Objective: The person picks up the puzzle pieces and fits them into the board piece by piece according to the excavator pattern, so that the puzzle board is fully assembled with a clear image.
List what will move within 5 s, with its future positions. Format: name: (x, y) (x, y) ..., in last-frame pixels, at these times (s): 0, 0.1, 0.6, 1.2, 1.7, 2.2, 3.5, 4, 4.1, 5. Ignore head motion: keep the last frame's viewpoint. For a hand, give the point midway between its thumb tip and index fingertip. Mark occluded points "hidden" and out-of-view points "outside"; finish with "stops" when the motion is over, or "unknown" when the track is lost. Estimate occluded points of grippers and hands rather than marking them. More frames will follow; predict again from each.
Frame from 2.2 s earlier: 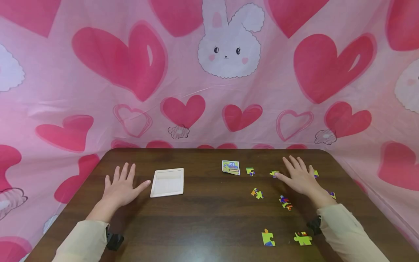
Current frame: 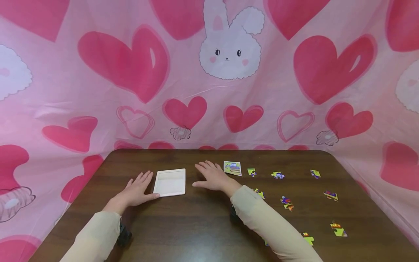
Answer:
white square puzzle board: (170, 183) (170, 183) (170, 183) (176, 185) (194, 192) (211, 201) (217, 208) stops
right hand: (193, 176) (189, 179) (181, 186) (188, 189) (207, 198) (226, 208) (242, 185) (253, 173) stops

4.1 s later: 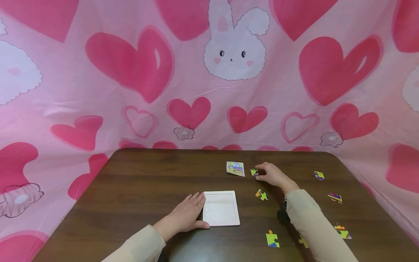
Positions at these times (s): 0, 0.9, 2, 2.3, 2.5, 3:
green corner piece with black circle: (254, 172) (255, 173) (225, 182) (214, 192) (211, 199) (210, 199)
right hand: (256, 174) (258, 175) (229, 184) (218, 194) (215, 199) (213, 201)

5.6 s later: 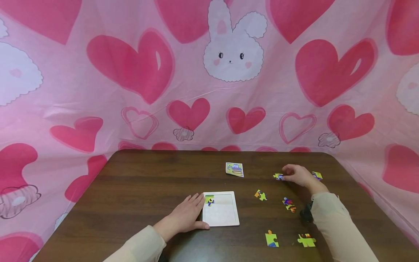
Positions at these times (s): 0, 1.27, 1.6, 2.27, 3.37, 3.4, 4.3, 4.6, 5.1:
puzzle piece with blue cab window: (279, 177) (276, 176) (264, 176) (233, 189) (219, 197) stops
right hand: (284, 177) (281, 179) (268, 178) (237, 192) (221, 201) (221, 201) (218, 204) (219, 202) (245, 173)

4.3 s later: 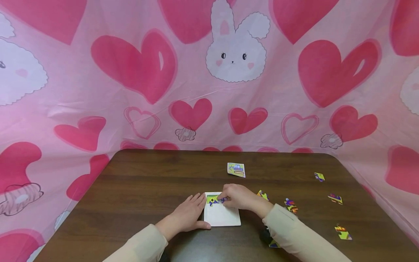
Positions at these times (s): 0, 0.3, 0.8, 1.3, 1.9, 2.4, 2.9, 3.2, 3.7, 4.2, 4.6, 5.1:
green and purple corner piece: (319, 177) (319, 177) (319, 177) (319, 177) (319, 177) (320, 177) (319, 178) (317, 179) (317, 181) (313, 179) (298, 167) (263, 166)
right hand: (220, 205) (220, 203) (247, 174) (284, 158) (320, 168) (326, 177) (323, 184) (322, 185) (322, 185) (318, 182) (302, 169) (267, 168)

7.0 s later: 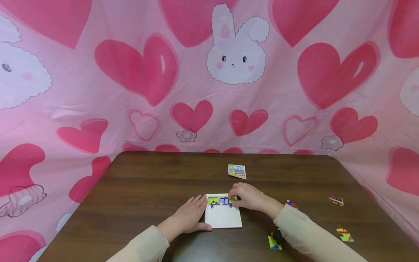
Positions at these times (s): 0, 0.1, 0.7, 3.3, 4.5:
green and orange edge piece: hidden hidden hidden (247, 193) (214, 208)
right hand: (231, 206) (231, 206) (234, 201) (250, 198) (217, 213)

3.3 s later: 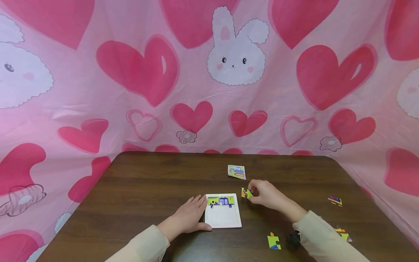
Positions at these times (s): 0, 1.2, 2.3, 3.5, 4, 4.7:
green and orange edge piece: (247, 194) (214, 208) stops
right hand: (250, 198) (217, 213) (215, 210) (279, 196) (296, 211) (297, 212)

